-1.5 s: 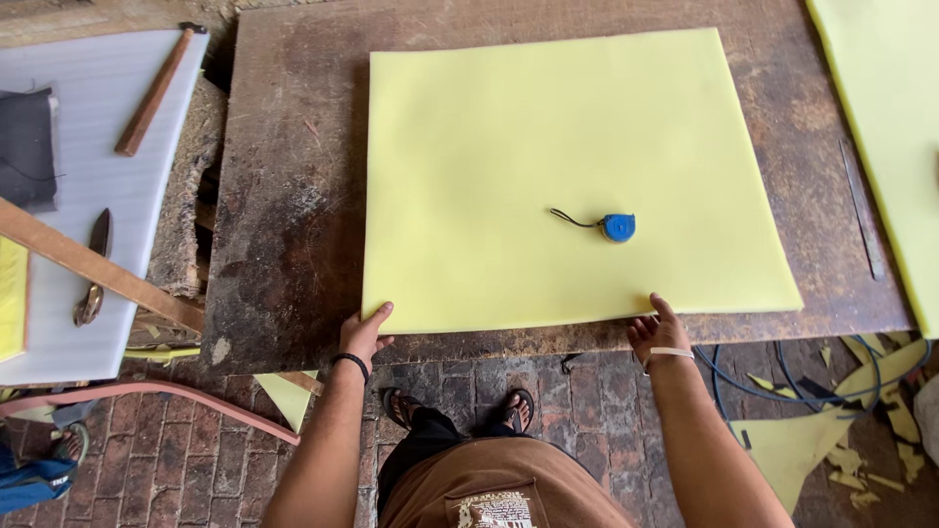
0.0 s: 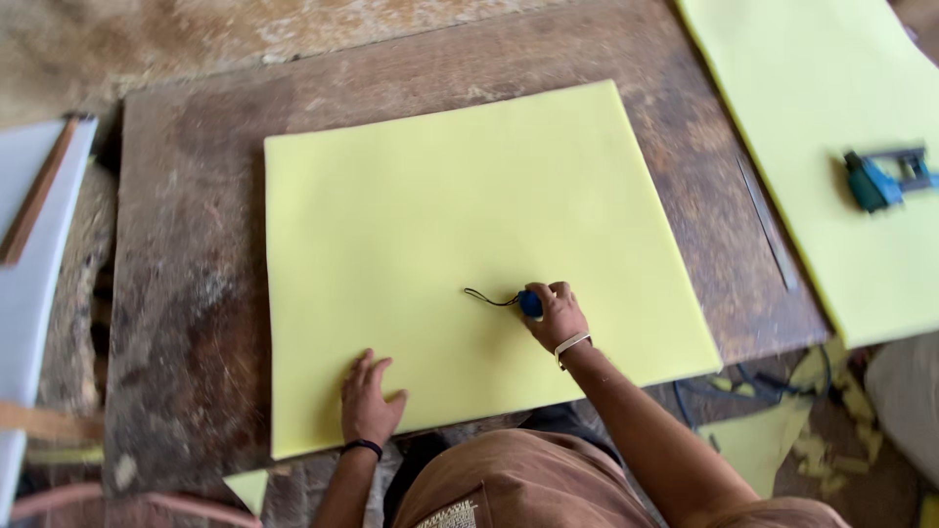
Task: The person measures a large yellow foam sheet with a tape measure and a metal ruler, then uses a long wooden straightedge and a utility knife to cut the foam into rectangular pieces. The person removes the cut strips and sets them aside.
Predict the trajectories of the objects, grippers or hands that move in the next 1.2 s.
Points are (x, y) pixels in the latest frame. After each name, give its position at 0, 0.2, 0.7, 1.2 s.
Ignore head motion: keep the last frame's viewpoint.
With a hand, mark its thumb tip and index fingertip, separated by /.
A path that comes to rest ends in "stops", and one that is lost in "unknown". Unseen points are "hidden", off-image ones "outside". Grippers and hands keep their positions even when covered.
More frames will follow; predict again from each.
blue tape measure: (531, 304) (531, 311) (481, 338) (372, 402)
left hand: (401, 389)/(385, 358) (415, 401)/(392, 372) (392, 442)/(382, 431) outside
right hand: (524, 323)/(531, 286) (530, 330)/(527, 296) (486, 362)/(470, 328) (366, 439)/(347, 404)

